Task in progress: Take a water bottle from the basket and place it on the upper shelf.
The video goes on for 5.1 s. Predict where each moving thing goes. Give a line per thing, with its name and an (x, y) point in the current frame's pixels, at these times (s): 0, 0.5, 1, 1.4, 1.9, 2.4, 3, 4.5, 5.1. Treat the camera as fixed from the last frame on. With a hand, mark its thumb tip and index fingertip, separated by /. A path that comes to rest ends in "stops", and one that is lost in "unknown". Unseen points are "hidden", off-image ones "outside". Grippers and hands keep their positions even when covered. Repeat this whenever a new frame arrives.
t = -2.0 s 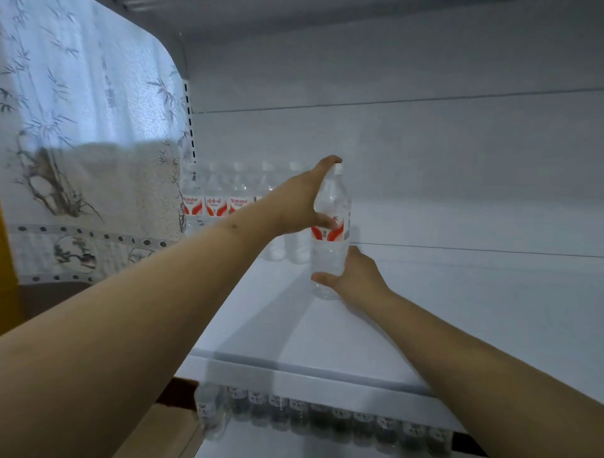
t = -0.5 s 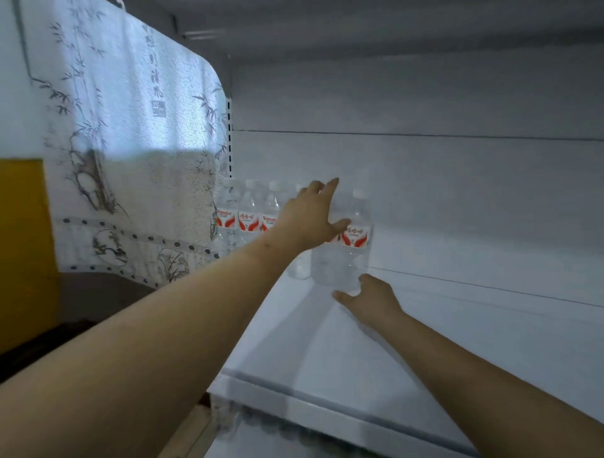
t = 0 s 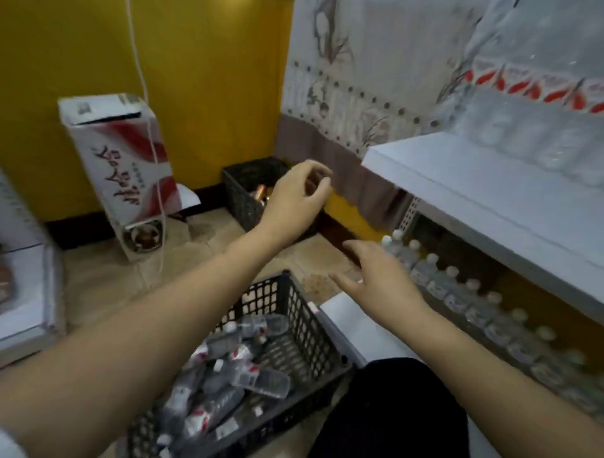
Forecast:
clear water bottle with red-white label: (255, 379) (234, 366) (248, 370) (247, 347) (237, 308) (383, 231) outside outside outside
left hand: (327, 180)/(330, 180) (208, 373)/(206, 374) (225, 359)/(224, 371) (219, 324)/(225, 324) (233, 260)/(239, 256) (397, 205)/(399, 154) outside outside outside
right hand: (327, 269)/(340, 240) (252, 389)/(255, 368) (262, 376)/(266, 366) (264, 387)/(278, 352) (239, 350)/(253, 319) (349, 281)/(363, 250) outside outside outside

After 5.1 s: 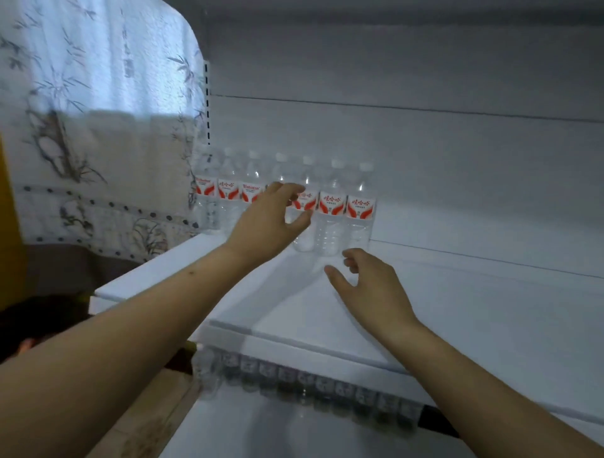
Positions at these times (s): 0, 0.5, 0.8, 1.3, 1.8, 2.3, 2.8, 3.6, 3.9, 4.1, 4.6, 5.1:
clear water bottle with red-white label: outside outside outside outside outside outside (339, 288) (412, 231) (399, 225) (394, 222) (388, 213) (390, 213)
left hand: (312, 208)/(305, 185) outside outside outside outside outside (365, 303)/(318, 198) (431, 244)/(408, 196) (413, 232)/(395, 190) (404, 237)/(384, 182) (386, 235)/(390, 176) (389, 229)/(387, 165)
right hand: (325, 263)/(338, 247) outside outside outside outside outside (328, 383)/(340, 316) (389, 286)/(415, 260) (372, 286)/(396, 252) (371, 275)/(390, 245) (372, 259)/(387, 244) (375, 242)/(404, 227)

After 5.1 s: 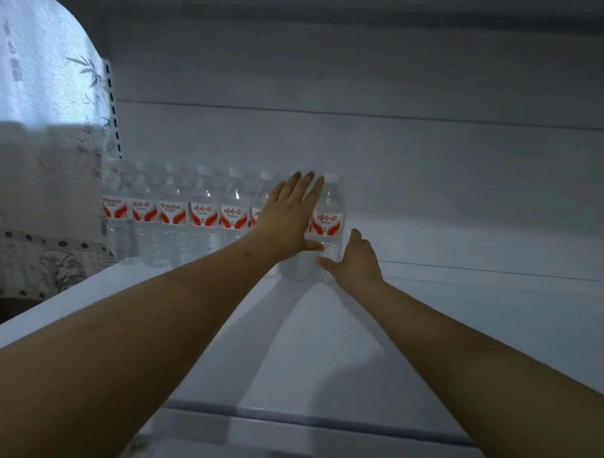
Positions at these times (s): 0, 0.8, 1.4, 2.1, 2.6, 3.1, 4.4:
left hand: (327, 244)/(319, 175) outside unknown
right hand: (314, 259)/(345, 240) outside outside outside outside outside outside

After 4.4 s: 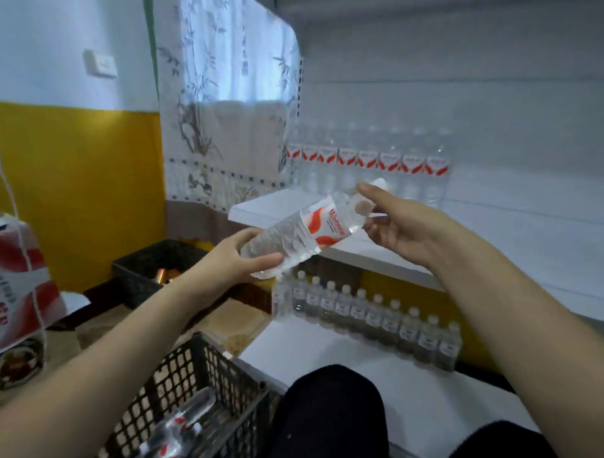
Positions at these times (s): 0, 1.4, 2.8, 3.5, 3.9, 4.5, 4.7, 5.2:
clear water bottle with red-white label: (311, 229) (465, 176) hidden hidden hidden hidden hidden (467, 170)
clear water bottle with red-white label: hidden hidden hidden outside outside (191, 369) (226, 326) (347, 236)
left hand: (284, 257)/(279, 238) (427, 210)/(432, 180) (207, 371)/(213, 370) outside outside (189, 370)/(198, 387) (220, 337)/(236, 350) (355, 274)/(346, 258)
right hand: (354, 184)/(348, 199) (449, 199)/(473, 180) (207, 293)/(214, 271) (188, 447)/(197, 429) (193, 448)/(199, 434) (208, 340)/(211, 345) (239, 305)/(243, 301) (349, 209)/(359, 204)

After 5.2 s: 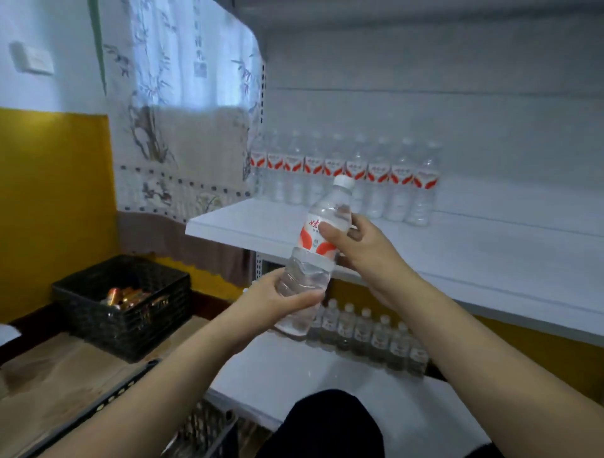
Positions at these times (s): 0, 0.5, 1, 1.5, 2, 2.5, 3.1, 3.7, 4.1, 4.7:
clear water bottle with red-white label: (315, 255) (484, 189) (475, 193) (455, 187) stops
clear water bottle with red-white label: outside outside outside outside outside outside outside outside outside (128, 379)
left hand: (326, 294)/(315, 275) (481, 229)/(457, 207) (428, 210)/(433, 184) (414, 218)/(428, 189) (417, 206)/(418, 177) (255, 296)/(253, 303) outside outside outside (98, 374)/(116, 371)
right hand: (316, 223)/(327, 216) (467, 197)/(480, 182) (459, 201)/(480, 187) (442, 197)/(457, 193) (450, 187)/(461, 193) (248, 229)/(257, 209) outside/(106, 441) outside/(154, 441) outside/(135, 440) (163, 418)/(163, 374)

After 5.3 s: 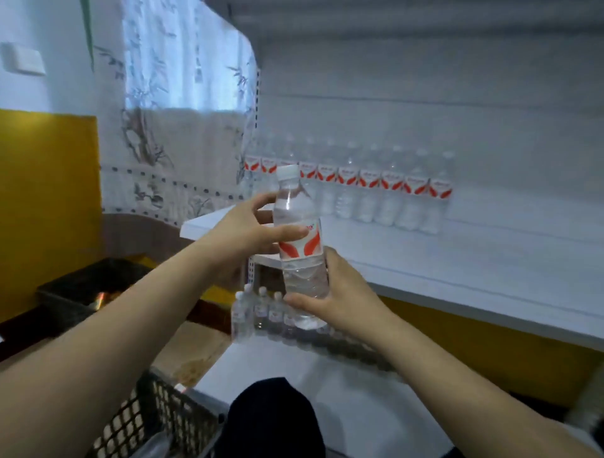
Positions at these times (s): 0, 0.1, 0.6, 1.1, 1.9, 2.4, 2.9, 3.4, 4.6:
clear water bottle with red-white label: (300, 246) (340, 231) (472, 207) (479, 193) (470, 191) (478, 173) hidden hidden hidden
clear water bottle with red-white label: outside outside outside outside outside outside outside outside (143, 399)
left hand: (307, 233)/(297, 199) (349, 217)/(336, 181) (485, 200)/(469, 171) (489, 193)/(498, 147) (471, 189)/(485, 139) (400, 149)/(393, 140) (78, 358)/(84, 356) outside (152, 423)/(135, 406)
right hand: (278, 293)/(301, 247) (310, 280)/(335, 230) (433, 237)/(471, 211) (447, 220)/(478, 205) (444, 221)/(475, 213) (387, 194)/(402, 189) (135, 385)/(146, 364) outside/(137, 451) (142, 366)/(152, 363)

